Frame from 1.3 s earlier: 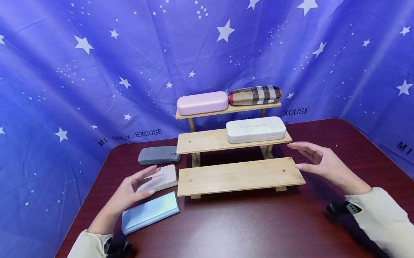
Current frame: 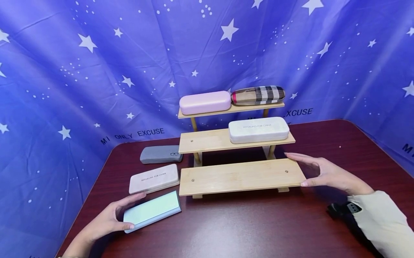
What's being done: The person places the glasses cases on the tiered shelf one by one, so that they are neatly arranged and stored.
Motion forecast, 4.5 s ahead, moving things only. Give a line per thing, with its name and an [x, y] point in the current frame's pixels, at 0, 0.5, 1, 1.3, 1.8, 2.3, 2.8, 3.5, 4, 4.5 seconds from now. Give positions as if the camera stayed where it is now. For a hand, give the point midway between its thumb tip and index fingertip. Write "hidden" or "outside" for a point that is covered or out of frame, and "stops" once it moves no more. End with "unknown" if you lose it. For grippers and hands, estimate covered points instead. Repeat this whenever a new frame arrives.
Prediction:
light blue glasses case: [152, 211] [152, 212] [152, 212] [152, 212] [151, 211] [150, 208] [143, 200] [156, 164] [179, 148] [190, 139]
left hand: [140, 211] [142, 216] [142, 218] [142, 217] [142, 215] [139, 213] [130, 205] [144, 170] [168, 151] [179, 141]

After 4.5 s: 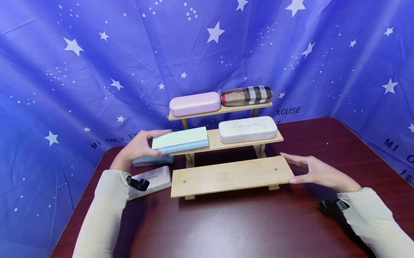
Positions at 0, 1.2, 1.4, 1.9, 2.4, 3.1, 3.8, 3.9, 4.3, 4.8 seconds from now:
light blue glasses case: [180, 140] [193, 137] stops
left hand: [169, 143] [183, 139] [183, 140] [181, 139] [159, 145] [139, 173] [132, 181] [133, 182] [137, 185] [137, 186]

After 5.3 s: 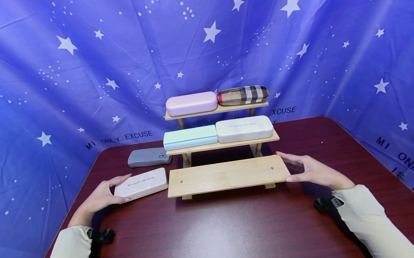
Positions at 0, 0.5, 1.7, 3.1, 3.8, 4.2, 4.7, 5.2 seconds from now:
off-white glasses case with dark lettering: [140, 184] [135, 185] [135, 177] [213, 172] [241, 165] [253, 165] [258, 164] [258, 166]
left hand: [131, 188] [125, 186] [123, 179] [202, 172] [229, 166] [241, 165] [246, 165] [247, 167]

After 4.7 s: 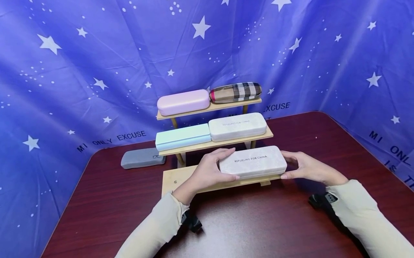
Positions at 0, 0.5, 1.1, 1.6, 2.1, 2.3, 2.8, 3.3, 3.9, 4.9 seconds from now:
left hand: [240, 164] [241, 165] [240, 164] [221, 162] [176, 160] [156, 157] [137, 154] [133, 150] [136, 152] [140, 157]

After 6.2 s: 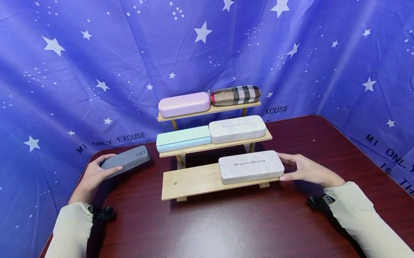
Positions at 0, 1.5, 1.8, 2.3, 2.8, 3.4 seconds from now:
gray case with glasses logo: [125, 161] [138, 170] [156, 171] [182, 175] [188, 176] [191, 175]
left hand: [119, 162] [131, 171] [148, 172] [176, 175] [183, 177] [186, 176]

